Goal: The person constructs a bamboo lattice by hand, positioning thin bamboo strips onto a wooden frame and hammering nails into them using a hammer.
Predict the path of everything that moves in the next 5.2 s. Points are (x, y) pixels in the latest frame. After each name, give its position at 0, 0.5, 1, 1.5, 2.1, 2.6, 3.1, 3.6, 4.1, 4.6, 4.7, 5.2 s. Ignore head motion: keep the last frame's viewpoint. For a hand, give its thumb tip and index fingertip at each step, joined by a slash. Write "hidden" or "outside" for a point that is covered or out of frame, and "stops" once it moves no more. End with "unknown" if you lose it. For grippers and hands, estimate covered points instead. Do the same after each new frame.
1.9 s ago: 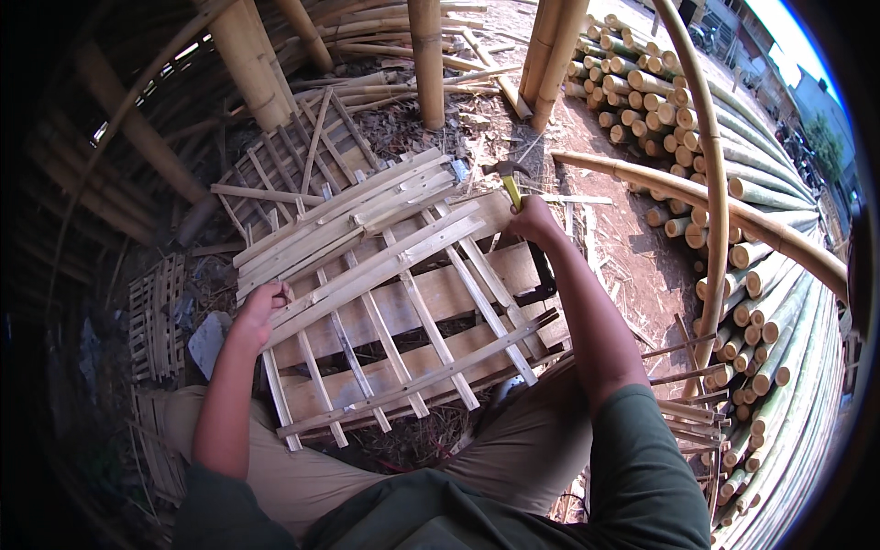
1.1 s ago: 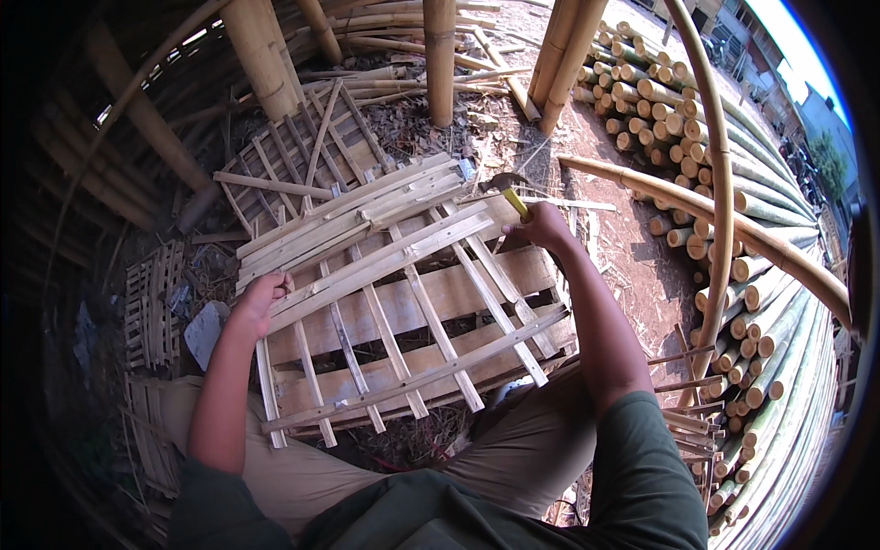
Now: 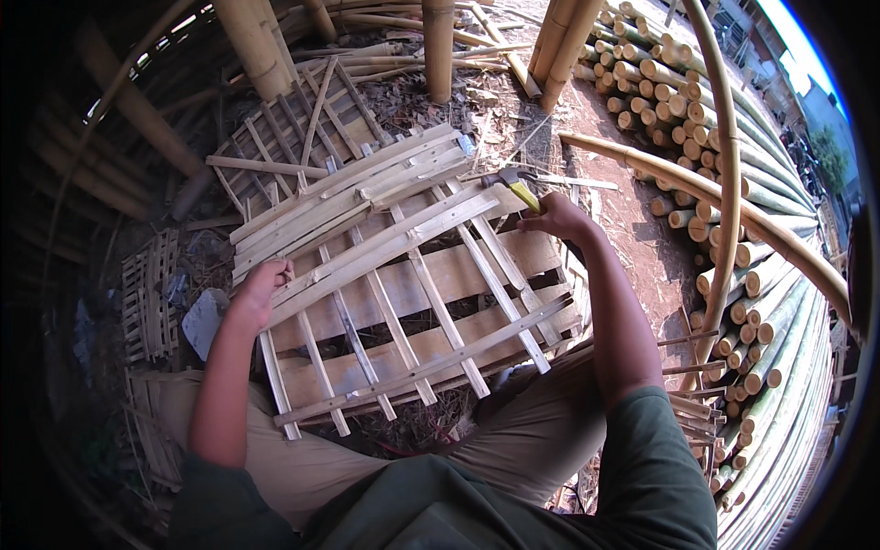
claw hammer with yellow and black handle: (539, 210) (528, 222) (523, 220) (516, 226) (488, 296) (488, 310) (495, 266) (523, 248) (605, 346) (543, 419) (532, 393) (449, 327)
bamboo strip lattice panel: (389, 272) (390, 273) (374, 282) (374, 282) (374, 282) (374, 282) (373, 284) (372, 278) (367, 259) (363, 224) (340, 197) (241, 194)
left hand: (285, 262)/(291, 269) (283, 261)/(289, 266) (253, 278)/(255, 285) (258, 338)/(262, 344) (327, 370)/(327, 371) (326, 366)/(326, 367) (323, 324)/(328, 336) (304, 302)/(309, 310) (291, 284)/(292, 283) (257, 260)/(261, 263) (232, 244)/(236, 249) (175, 239)/(178, 238)
right hand: (522, 225)/(537, 220) (509, 241)/(528, 236) (498, 237)/(528, 233) (489, 227)/(518, 236) (466, 307)/(476, 296) (460, 326)/(481, 311) (464, 269)/(490, 269) (491, 243)/(514, 262) (559, 355)/(596, 360) (517, 443)/(550, 424) (505, 414)/(535, 397) (430, 355)/(444, 329)

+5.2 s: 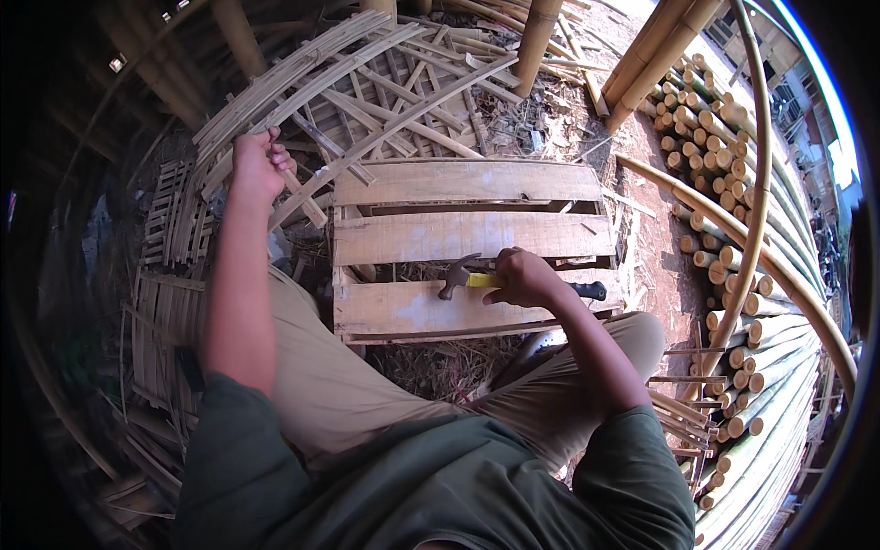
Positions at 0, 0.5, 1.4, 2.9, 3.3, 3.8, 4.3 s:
claw hammer with yellow and black handle: (510, 283) (497, 292) (503, 241) (507, 235) (501, 211) (501, 189) (503, 183)
bamboo strip lattice panel: (346, 113) (364, 118) (361, 114) (370, 113) (366, 111) (365, 100) (370, 95)
left hand: (271, 130)/(275, 130) (277, 139)/(280, 138) (288, 137)/(292, 137) (293, 142)/(298, 139) (298, 137)/(301, 136) stops
right hand: (488, 305)/(505, 285) (478, 309)/(492, 294) (502, 263)/(497, 251) (493, 266)/(503, 244) (483, 230)/(497, 216) (488, 206)/(494, 194) (490, 207)/(492, 181)

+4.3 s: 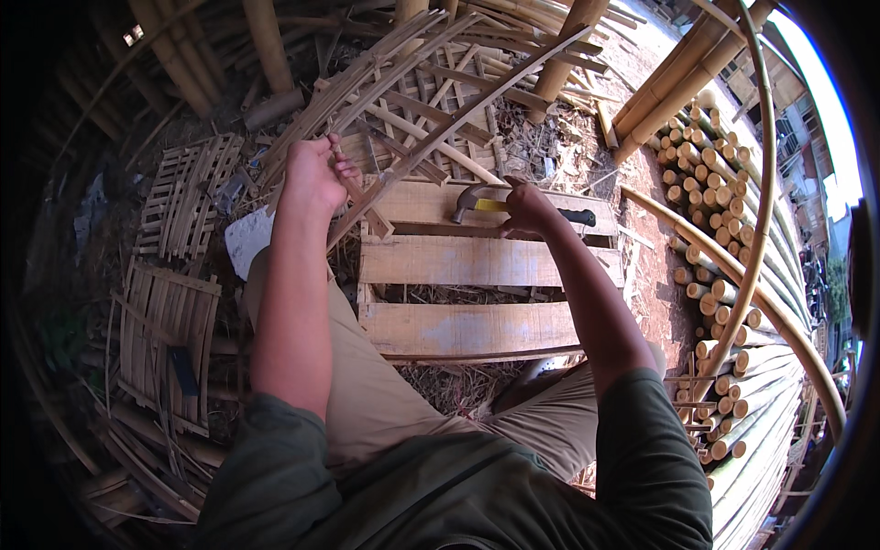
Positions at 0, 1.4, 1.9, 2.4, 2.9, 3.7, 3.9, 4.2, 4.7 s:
claw hammer with yellow and black handle: (517, 209) (627, 253) (649, 275) (609, 284) (638, 273) (653, 262) (641, 271) (631, 279) (620, 281)
bamboo strip lattice panel: (410, 110) (429, 110) (470, 182) (479, 175) (506, 188) (520, 203) (508, 206) (497, 205) (496, 205)
left hand: (329, 140)/(334, 139) (356, 154)/(360, 155) (404, 198)/(408, 205) (410, 203)/(411, 200) (432, 200)/(436, 198) (437, 193)/(439, 196) (438, 199)/(442, 202) (440, 217)/(445, 221) (401, 178)/(401, 190)
right hand: (503, 232)/(507, 206) (607, 240)/(608, 247) (644, 246)/(630, 257) (587, 278)/(599, 295) (611, 264)/(630, 274) (631, 245)/(641, 259) (618, 260)/(630, 272) (609, 271)/(619, 280) (598, 281)/(609, 286)

